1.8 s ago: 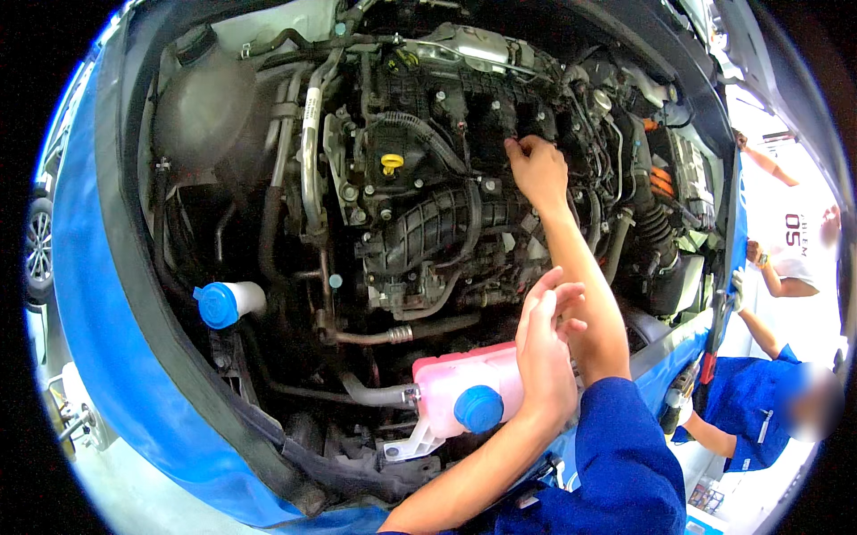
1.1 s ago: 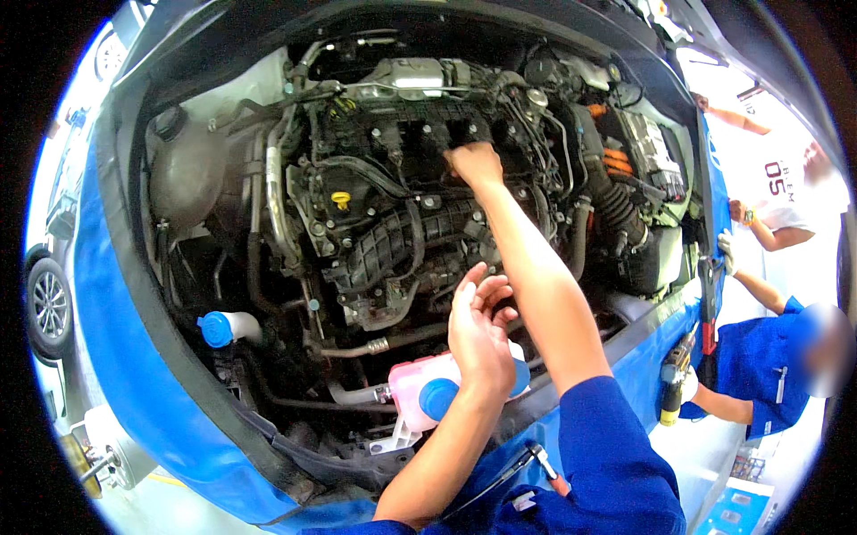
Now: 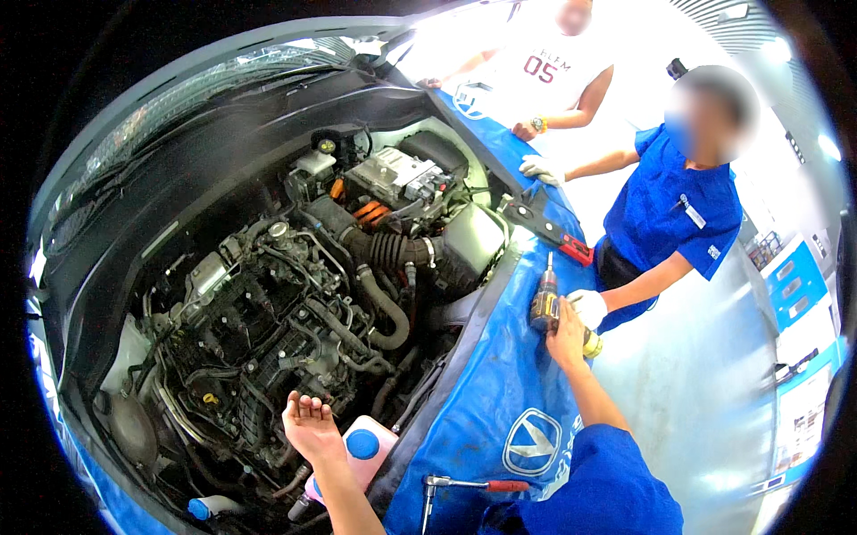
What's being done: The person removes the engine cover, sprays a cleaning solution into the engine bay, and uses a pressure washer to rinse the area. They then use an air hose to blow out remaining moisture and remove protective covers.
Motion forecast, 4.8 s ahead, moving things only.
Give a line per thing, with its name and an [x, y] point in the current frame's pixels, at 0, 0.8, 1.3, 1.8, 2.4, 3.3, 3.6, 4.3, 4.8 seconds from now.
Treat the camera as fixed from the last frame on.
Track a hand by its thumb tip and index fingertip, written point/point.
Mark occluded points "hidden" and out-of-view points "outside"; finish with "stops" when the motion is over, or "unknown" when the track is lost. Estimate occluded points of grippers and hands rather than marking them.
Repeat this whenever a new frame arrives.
yellow and black cordless drill: [552, 313] [550, 295] [302, 213] [294, 209] [291, 183] [296, 190] [285, 184] [272, 199] [247, 244]
left hand: [286, 402]/[293, 392] [293, 378]/[295, 371] [292, 237]/[281, 216] [280, 225]/[274, 209] [269, 223]/[261, 215] [274, 226]/[264, 213] [249, 225]/[242, 214] [244, 241]/[238, 232] [244, 246]/[236, 237]
right hand: [555, 327]/[564, 299] [539, 320]/[534, 298] [293, 231]/[296, 225] [288, 219]/[286, 221] [277, 209]/[273, 210] [285, 211]/[274, 217] unknown

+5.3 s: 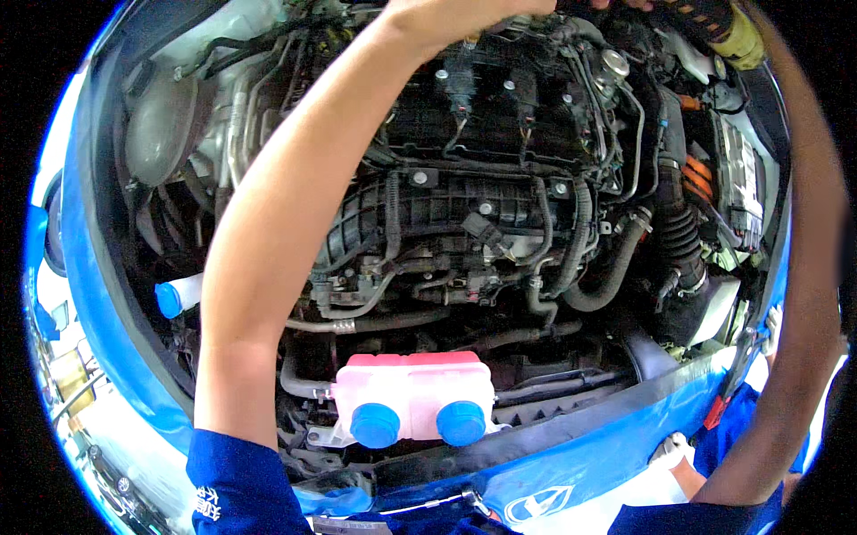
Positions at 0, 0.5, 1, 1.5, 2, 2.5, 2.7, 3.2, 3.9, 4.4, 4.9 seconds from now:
yellow and black cordless drill: [696, 19] outside outside outside outside outside outside outside outside outside [157, 489]
red-handled ratchet with long extension: [449, 500] [449, 500] [449, 500] [449, 500] [449, 500] [449, 500] [449, 500] [449, 500] [449, 500] [436, 432] [153, 494]
left hand: outside [509, 4]/outside [513, 14]/outside outside outside outside outside outside [349, 534]/[331, 515] outside/[288, 524] [191, 501]/[188, 486]
right hand: [634, 5]/outside outside outside outside outside outside outside outside outside [500, 443]/[520, 426] outside

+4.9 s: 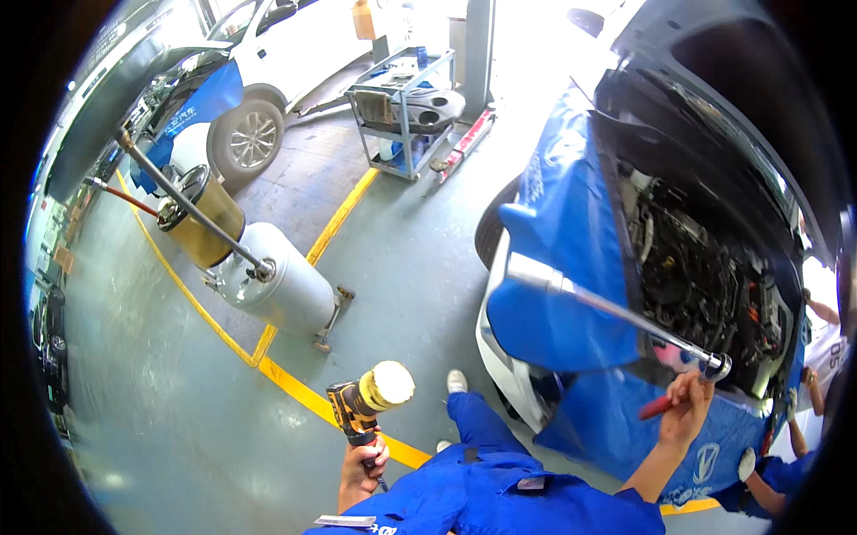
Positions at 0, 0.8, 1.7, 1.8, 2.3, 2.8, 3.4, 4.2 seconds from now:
yellow and black cordless drill: [364, 400] [325, 138] [379, 75] stops
red-handled ratchet with long extension: [643, 325] [409, 89] [406, 83] stops
dark gray plastic engine cover: [431, 107] [431, 107] [431, 107] [431, 107] [433, 126] [440, 132] [457, 100] [439, 93]
left hand: [373, 449]/[377, 431] [326, 178]/[327, 181] [369, 91]/[367, 94] [366, 99]/[362, 99] [402, 105]/[400, 105] [422, 153]/[421, 158] [451, 118]/[445, 123] [435, 99]/[425, 95]
right hand: [696, 380]/[696, 367] [402, 99]/[406, 99] [397, 90]/[396, 85] [434, 87]/[436, 85] [464, 118]/[461, 132] [470, 116]/[462, 120] [512, 97]/[505, 104] [443, 84]/[442, 91]

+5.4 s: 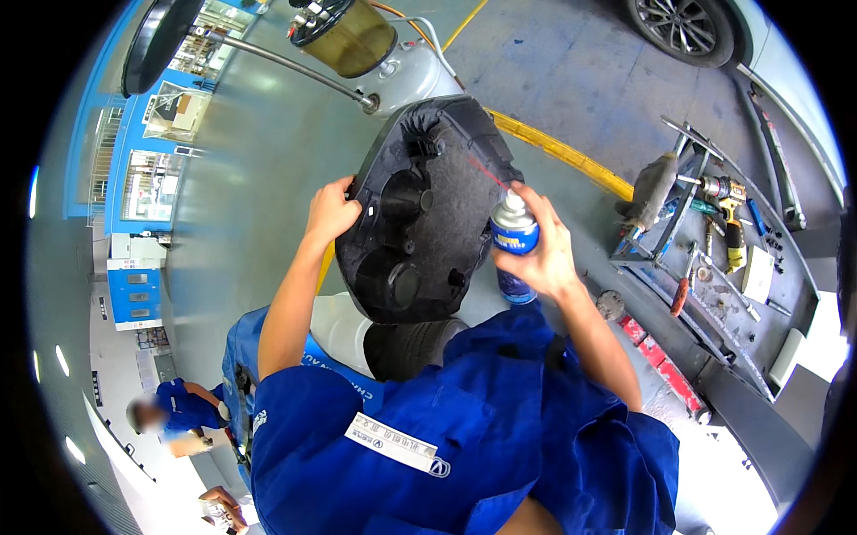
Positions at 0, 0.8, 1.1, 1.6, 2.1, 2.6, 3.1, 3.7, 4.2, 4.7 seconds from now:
dark gray plastic engine cover: [426, 207] [425, 224] [422, 225] [405, 219] [393, 225] [402, 214] [414, 204] [349, 202] [286, 195] [223, 236]
blue aerosol can with red straw: [516, 245] [490, 303] [480, 317] [509, 324] [529, 285] [547, 276] [750, 331] hidden hidden hidden
left hand: [352, 203]/[360, 183] [358, 203]/[364, 186] [353, 208]/[358, 188] [326, 202]/[327, 172] [306, 218]/[308, 183] [306, 207]/[309, 174] [328, 201]/[327, 173] [312, 195]/[305, 171] [248, 176]/[242, 156] [205, 230]/[212, 230]
right hand: [504, 249]/[515, 185] [494, 323]/[472, 279] [489, 342]/[459, 306] [518, 348]/[492, 315] [519, 290]/[514, 251] [541, 281]/[554, 242] [754, 322]/[770, 356] [595, 148]/[607, 133] [267, 145]/[246, 145] [207, 224]/[196, 223]

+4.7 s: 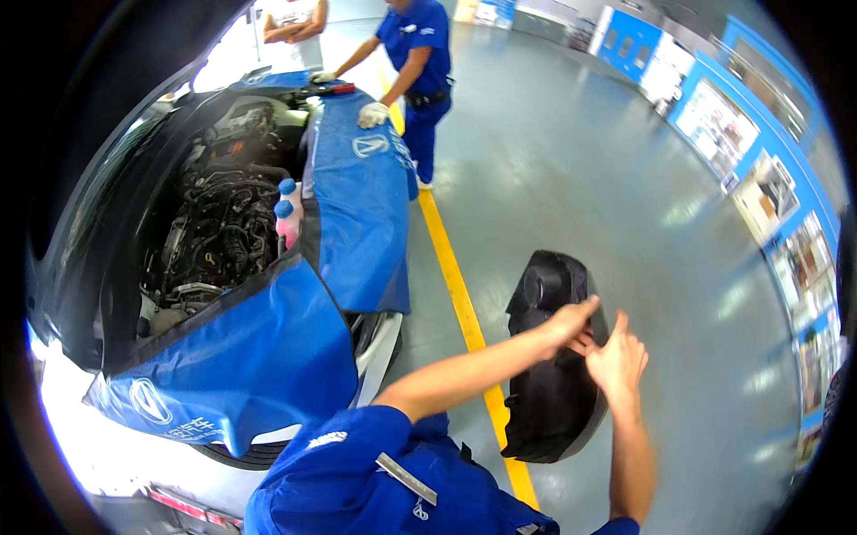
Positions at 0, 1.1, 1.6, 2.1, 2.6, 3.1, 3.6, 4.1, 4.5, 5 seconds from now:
dark gray plastic engine cover: [552, 358] [363, 124] [244, 163] [213, 229] [230, 250] [225, 239] [232, 231] [231, 240] [227, 262] [235, 255]
left hand: [601, 320]/[593, 326] [337, 94]/[310, 87] [172, 239]/[169, 247] [172, 275]/[179, 299] [190, 307]/[197, 331] [210, 272]/[209, 286] [226, 268]/[219, 280] [217, 308]/[210, 318] [213, 367]/[206, 377] [177, 292]/[164, 305]
right hand: [601, 347]/[628, 317] [494, 161]/[474, 164] [357, 78]/[347, 83] [256, 134]/[254, 143] [262, 158]/[264, 164] [248, 178]/[255, 174] [243, 171]/[248, 164] [239, 175]/[245, 166] [237, 187]/[242, 174] [212, 187]/[208, 180]

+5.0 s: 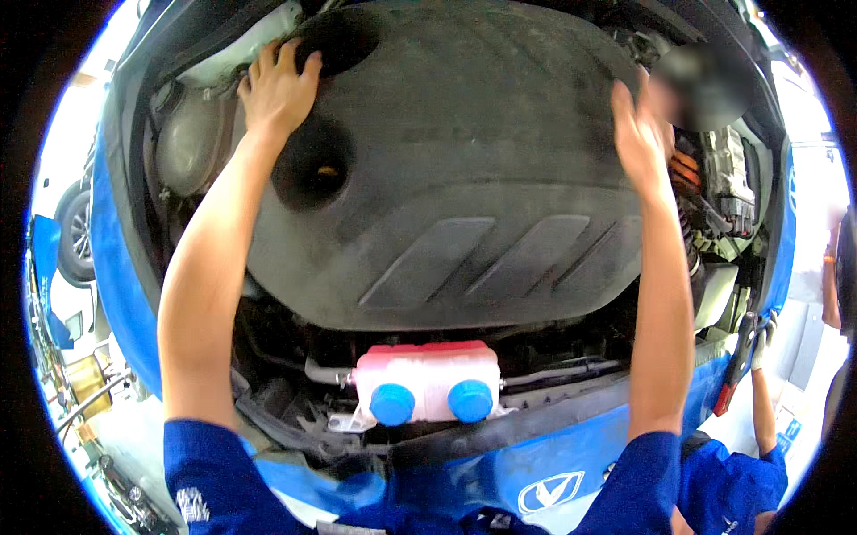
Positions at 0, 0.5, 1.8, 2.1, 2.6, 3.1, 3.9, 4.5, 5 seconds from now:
blue fender cover with white logo: [123, 301] [123, 301] [161, 305] [180, 263] [144, 157] [148, 162] [193, 122] stops
left hand: [320, 65]/[295, 46] [299, 53]/[268, 36] [151, 350]/[154, 346] [135, 188]/[141, 183] [200, 10]/[208, 8] outside outside/[244, 2] [221, 271]/[225, 269] [297, 440]/[303, 432]
right hand: [611, 102]/[635, 85] [536, 65]/[580, 39] [297, 460]/[317, 452] [295, 498]/[317, 486] [191, 502]/[206, 506] [141, 381]/[151, 389] [193, 262]/[199, 268] [184, 347]/[182, 343] [265, 447]/[264, 441]

